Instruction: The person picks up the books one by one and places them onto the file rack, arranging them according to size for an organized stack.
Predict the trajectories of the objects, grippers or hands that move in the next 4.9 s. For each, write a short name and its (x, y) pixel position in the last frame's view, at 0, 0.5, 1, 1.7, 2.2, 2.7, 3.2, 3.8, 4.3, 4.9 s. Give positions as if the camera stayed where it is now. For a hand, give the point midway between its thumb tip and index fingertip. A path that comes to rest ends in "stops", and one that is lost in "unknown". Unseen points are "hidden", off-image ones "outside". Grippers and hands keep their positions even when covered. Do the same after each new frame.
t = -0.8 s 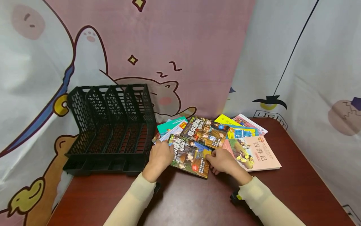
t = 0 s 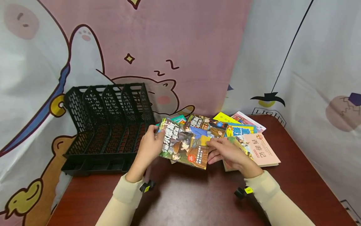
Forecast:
green illustrated detective book: (184, 144) (192, 145) (191, 154) (191, 147) (189, 139) (185, 145) (179, 144) (154, 129) (128, 118) (117, 114)
left hand: (164, 129) (172, 131) (174, 131) (173, 129) (172, 132) (179, 128) (174, 130) (151, 121) (120, 110) (110, 108)
right hand: (207, 146) (211, 142) (208, 143) (207, 143) (207, 139) (202, 142) (198, 152) (183, 159) (154, 149) (145, 140)

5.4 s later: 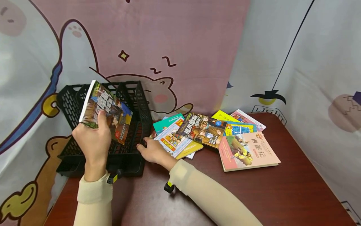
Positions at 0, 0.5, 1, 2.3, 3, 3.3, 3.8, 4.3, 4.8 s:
green illustrated detective book: (108, 113) (129, 113) (134, 114) (136, 114) (141, 109) (136, 106) (132, 120) stops
left hand: (101, 107) (128, 114) (134, 121) (139, 111) (146, 111) (149, 112) (168, 117) (181, 118) (183, 131)
right hand: (142, 141) (141, 142) (142, 143) (149, 143) (187, 127) (195, 124) (215, 116) (225, 122) (224, 127)

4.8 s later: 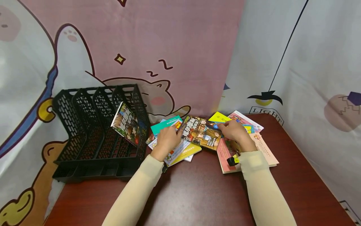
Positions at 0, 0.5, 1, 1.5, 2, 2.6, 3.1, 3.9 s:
brown illustrated detective book: (201, 132) (203, 131) (198, 129) (189, 134) (187, 141) (183, 131) (179, 131) (168, 131)
left hand: (181, 134) (184, 136) (178, 128) (170, 125) (169, 122) (162, 115) (168, 120) (160, 116)
right hand: (222, 128) (224, 122) (217, 121) (208, 122) (197, 130) (196, 121) (194, 120) (183, 137)

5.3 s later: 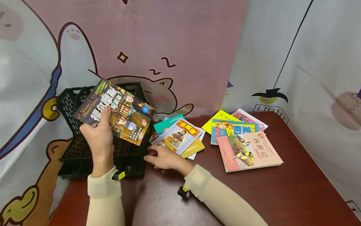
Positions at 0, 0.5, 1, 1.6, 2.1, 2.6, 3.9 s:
green illustrated detective book: (129, 122) (129, 122) (129, 122) hidden hidden hidden (136, 116)
brown illustrated detective book: (116, 112) (102, 111) (93, 109) (119, 112) (130, 112) (126, 114) (124, 109)
left hand: (104, 104) (90, 105) (83, 104) (115, 111) (130, 116) (125, 116) (134, 107)
right hand: (147, 154) (144, 144) (143, 141) (143, 142) (143, 142) (143, 142) (143, 146)

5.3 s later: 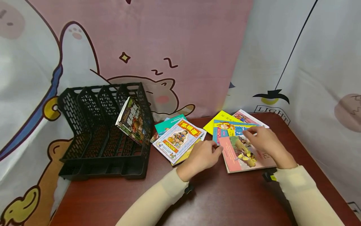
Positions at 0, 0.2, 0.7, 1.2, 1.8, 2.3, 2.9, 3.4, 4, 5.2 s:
pink Journey to the West book: (250, 152) (250, 152) (251, 153) (246, 143) (212, 130) (198, 127) (200, 138) (199, 156) (194, 134) (190, 135)
left hand: (222, 150) (225, 156) (228, 156) (225, 147) (191, 131) (179, 125) (176, 123) (189, 149) (189, 129) (175, 114)
right hand: (247, 131) (265, 134) (270, 141) (264, 131) (234, 120) (219, 115) (217, 120) (210, 129) (214, 116) (202, 128)

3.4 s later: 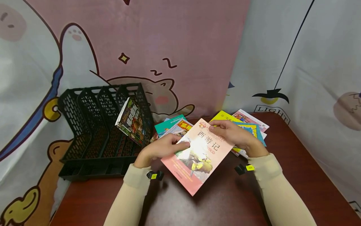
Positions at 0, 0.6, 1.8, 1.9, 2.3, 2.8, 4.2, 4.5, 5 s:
pink Journey to the West book: (198, 156) (193, 134) (189, 134) (188, 135) (181, 135) (161, 131) (115, 121) (109, 120) (83, 116)
left hand: (189, 149) (188, 129) (174, 114) (176, 116) (172, 118) (153, 115) (103, 109) (97, 108) (67, 109)
right hand: (209, 128) (214, 116) (201, 128) (201, 129) (196, 133) (183, 142) (146, 146) (143, 142) unknown

